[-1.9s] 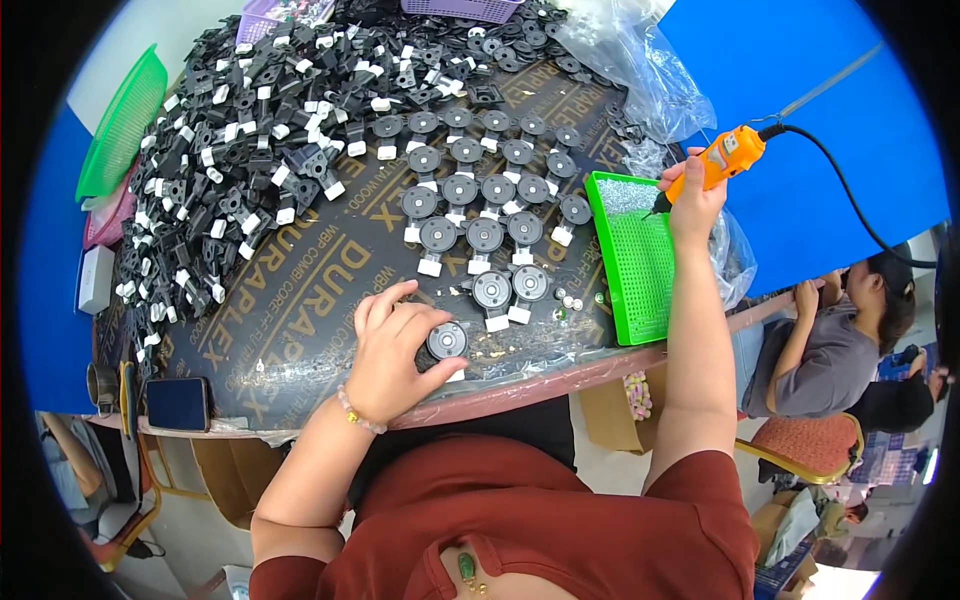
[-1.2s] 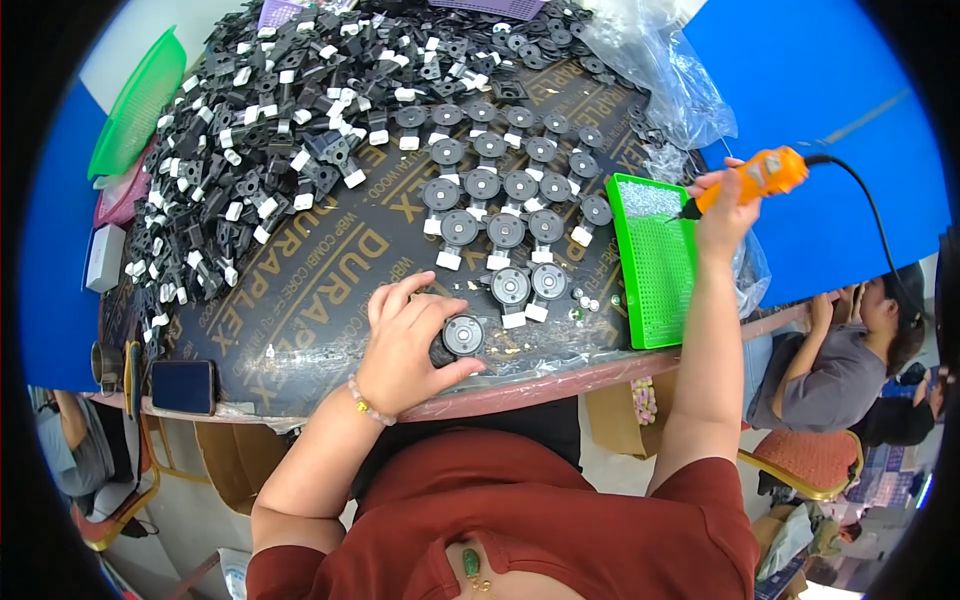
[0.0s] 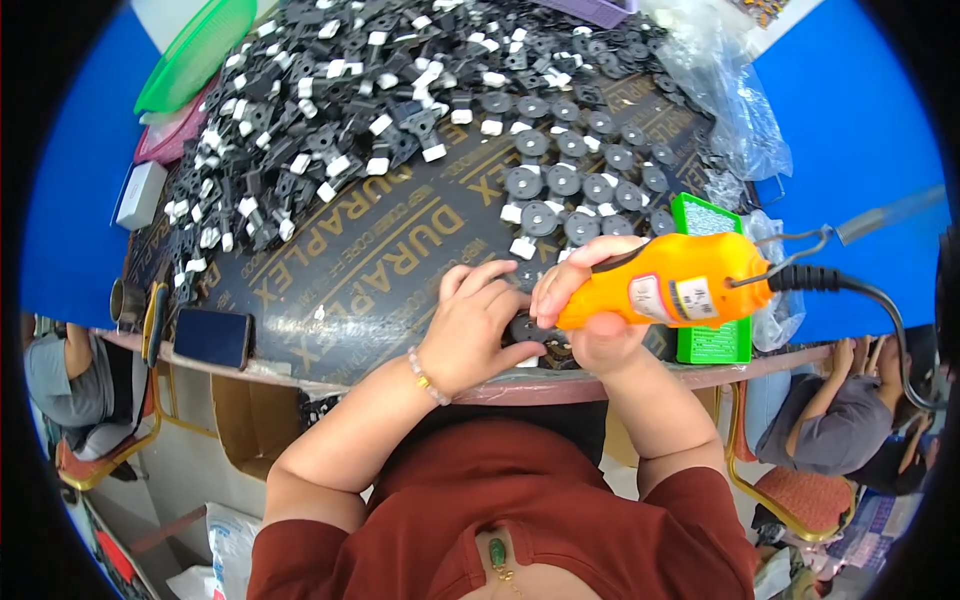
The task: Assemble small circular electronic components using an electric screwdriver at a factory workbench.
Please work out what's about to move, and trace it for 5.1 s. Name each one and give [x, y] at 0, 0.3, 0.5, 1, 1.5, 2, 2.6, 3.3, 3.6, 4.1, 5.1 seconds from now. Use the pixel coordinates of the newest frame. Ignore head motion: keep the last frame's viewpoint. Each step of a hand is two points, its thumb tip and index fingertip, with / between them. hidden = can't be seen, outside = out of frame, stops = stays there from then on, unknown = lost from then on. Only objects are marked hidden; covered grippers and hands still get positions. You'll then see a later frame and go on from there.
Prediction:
orange electric screwdriver: [667, 285] [793, 214] [791, 198] [786, 202] [816, 255] [677, 318] [704, 339] [690, 330] [672, 323] [753, 332] [807, 221]
round black component with white tab: [526, 330] [524, 329] [522, 328] [521, 327] [526, 327] [531, 328] [534, 321] [534, 326] [535, 329] [418, 372] hidden
round black component with white tab: [538, 219] [538, 219] [538, 219] [538, 219] [538, 219] [538, 219] [538, 219] [538, 219] [538, 219] [538, 219] [515, 296]
left hand: [531, 350]/[527, 309] [527, 353]/[522, 310] [526, 353]/[522, 309] [523, 352]/[521, 307] [532, 357]/[529, 303] [529, 353]/[532, 307] [534, 352]/[540, 320] [537, 351]/[537, 320] [534, 348]/[539, 308] [425, 400]/[420, 350] [503, 313]/[526, 275]
right hand: [615, 330]/[581, 254] [759, 211]/[752, 190] [769, 185]/[767, 185] [764, 188]/[764, 188] [809, 257]/[785, 214] [645, 376]/[601, 281] [681, 400]/[634, 289] [669, 388]/[625, 287] [630, 370]/[601, 292] [737, 377]/[694, 280] [786, 211]/[783, 205]

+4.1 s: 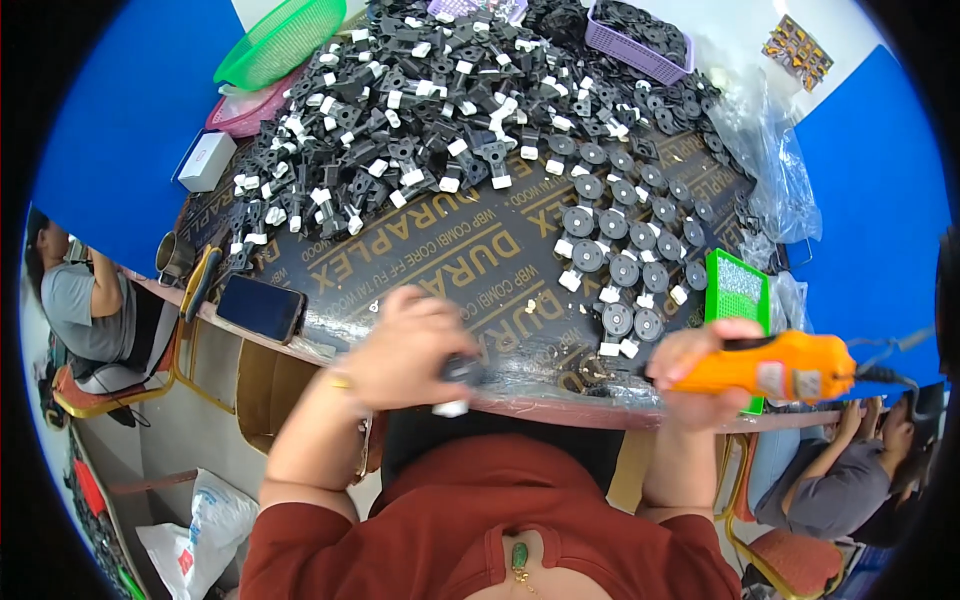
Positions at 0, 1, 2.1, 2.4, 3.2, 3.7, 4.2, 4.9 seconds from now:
orange electric screwdriver: [765, 369] [830, 284] [839, 319] [765, 323] [725, 322] [723, 319] [722, 322] [690, 295]
round black component with white tab: [588, 256] [562, 320] [565, 331] stops
left hand: [463, 400]/[468, 354] [547, 334]/[574, 303] [561, 354]/[571, 313] stops
right hand: [748, 407]/[720, 321] [812, 273]/[810, 267] [834, 316]/[823, 278] [749, 353]/[722, 273] [715, 364]/[683, 276] [717, 361]/[685, 274] [714, 362]/[682, 275] [641, 315]/[628, 270]

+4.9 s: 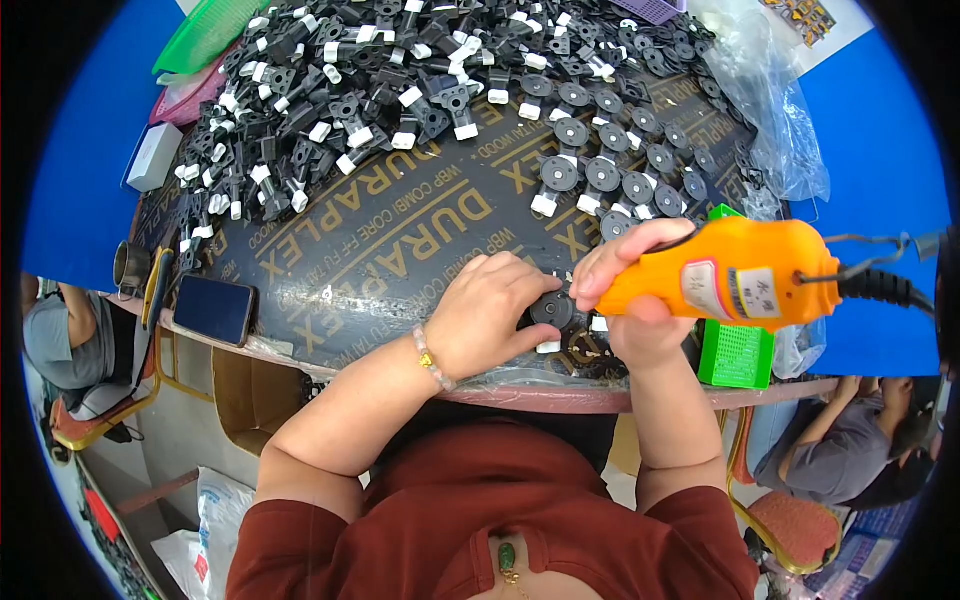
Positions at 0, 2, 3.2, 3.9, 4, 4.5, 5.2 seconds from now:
orange electric screwdriver: [713, 277] [790, 317] [761, 278] [837, 261] [837, 265] [851, 282] [739, 331]
right hand: [651, 308]/[628, 238] [787, 353]/[743, 251] [753, 314]/[705, 212] [820, 245]/[821, 243] [823, 248]/[821, 245] [840, 262]/[837, 253] [714, 384]/[670, 275]

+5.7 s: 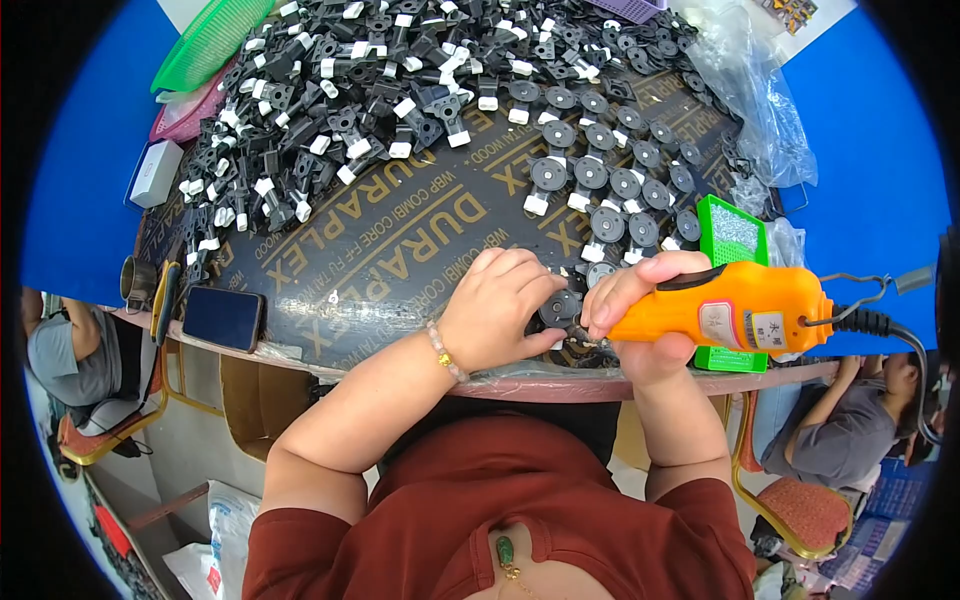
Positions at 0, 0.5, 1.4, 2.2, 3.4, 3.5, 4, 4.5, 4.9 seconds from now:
orange electric screwdriver: [715, 310] [720, 314] [718, 312] hidden [699, 310] [705, 293] [835, 346] [843, 284] [828, 252]
round black component with white tab: [549, 174] [549, 174] [549, 174] [549, 174] [549, 174] [549, 174] [549, 174] [531, 188] [535, 290]
left hand: [552, 327]/[563, 287] [552, 328]/[563, 286] [553, 329]/[563, 289] [549, 322]/[554, 313] [557, 333]/[562, 292] [553, 333]/[557, 296] [363, 317]/[348, 263] [533, 203]/[530, 190] [529, 305]/[544, 269]

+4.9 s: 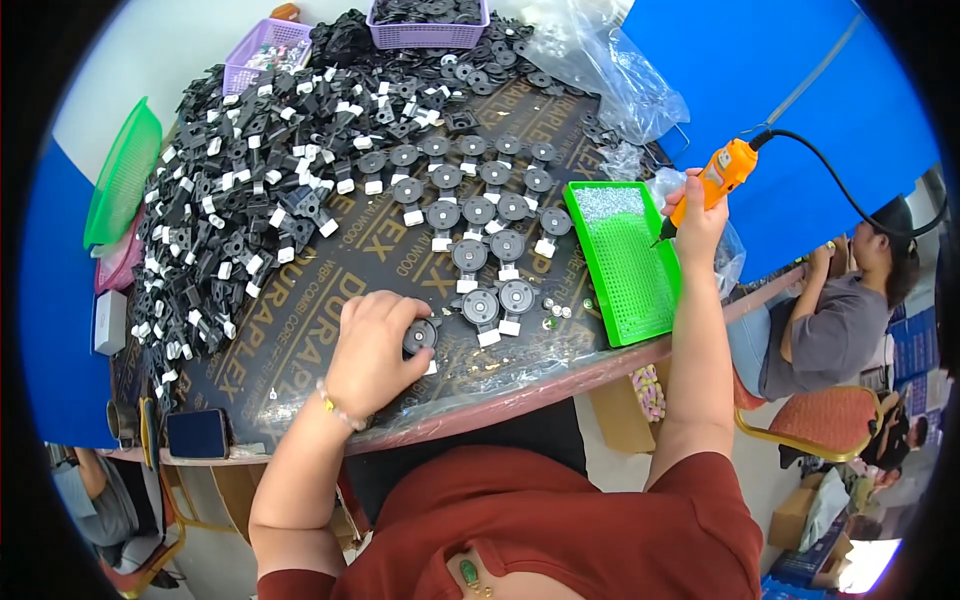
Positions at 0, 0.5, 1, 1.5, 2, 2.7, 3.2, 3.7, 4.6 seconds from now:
orange electric screwdriver: [715, 178] [721, 187] [663, 252] [522, 249] [518, 271] [537, 276] [529, 280] [542, 253] [723, 192]
round black component with white tab: [418, 337] [430, 340] [437, 341] stops
left hand: [425, 351]/[424, 316] [437, 364]/[426, 319] [450, 362]/[439, 323] [456, 361]/[444, 323] [458, 360]/[443, 324] [462, 357]/[446, 316] [461, 360]/[449, 323] [460, 357]/[449, 320] [451, 362]/[441, 321]
right hand: [691, 176]/[691, 173] [695, 182]/[698, 179] [657, 284]/[596, 214] [482, 300]/[459, 240] [470, 320]/[458, 263] [521, 323]/[478, 251] [499, 323]/[472, 261] [508, 301]/[478, 236] [701, 185]/[702, 182]

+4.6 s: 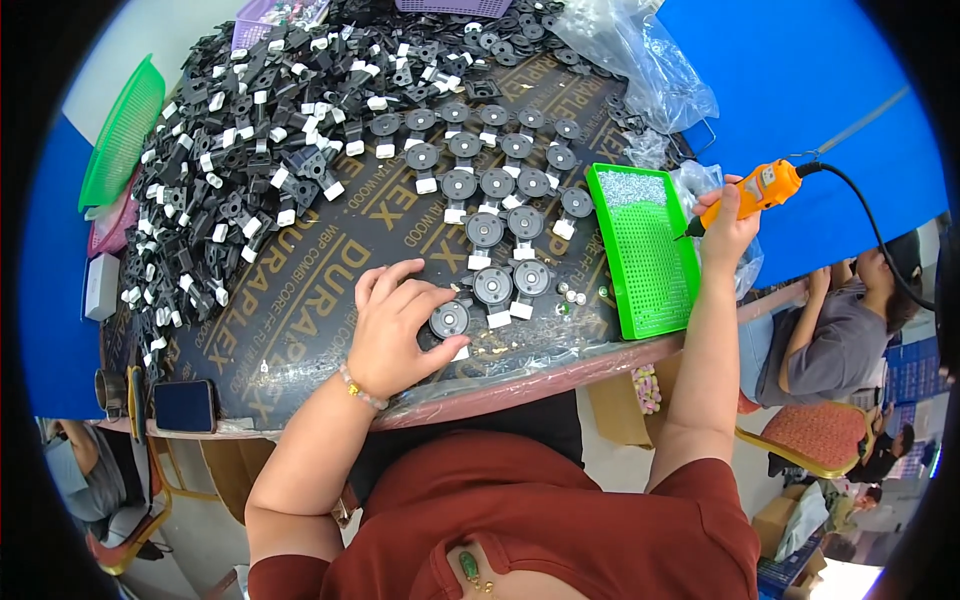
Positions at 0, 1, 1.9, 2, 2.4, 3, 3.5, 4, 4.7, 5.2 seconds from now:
orange electric screwdriver: [750, 193] [550, 226] [632, 209] [699, 169] [738, 170] [764, 188] [580, 273] [548, 288] [737, 300] [722, 319]
round black component with white tab: [449, 319] hidden [448, 322] [447, 322] [450, 320] [450, 323] [454, 323] [449, 323] [249, 491] hidden
right hand: [729, 183]/[729, 180] [497, 292]/[463, 210] [593, 254]/[543, 170] [657, 179]/[641, 142] [719, 160]/[716, 156] [745, 174]/[737, 161] [546, 328]/[497, 253] [477, 359]/[469, 288] [748, 333]/[698, 256] [712, 357]/[671, 277]

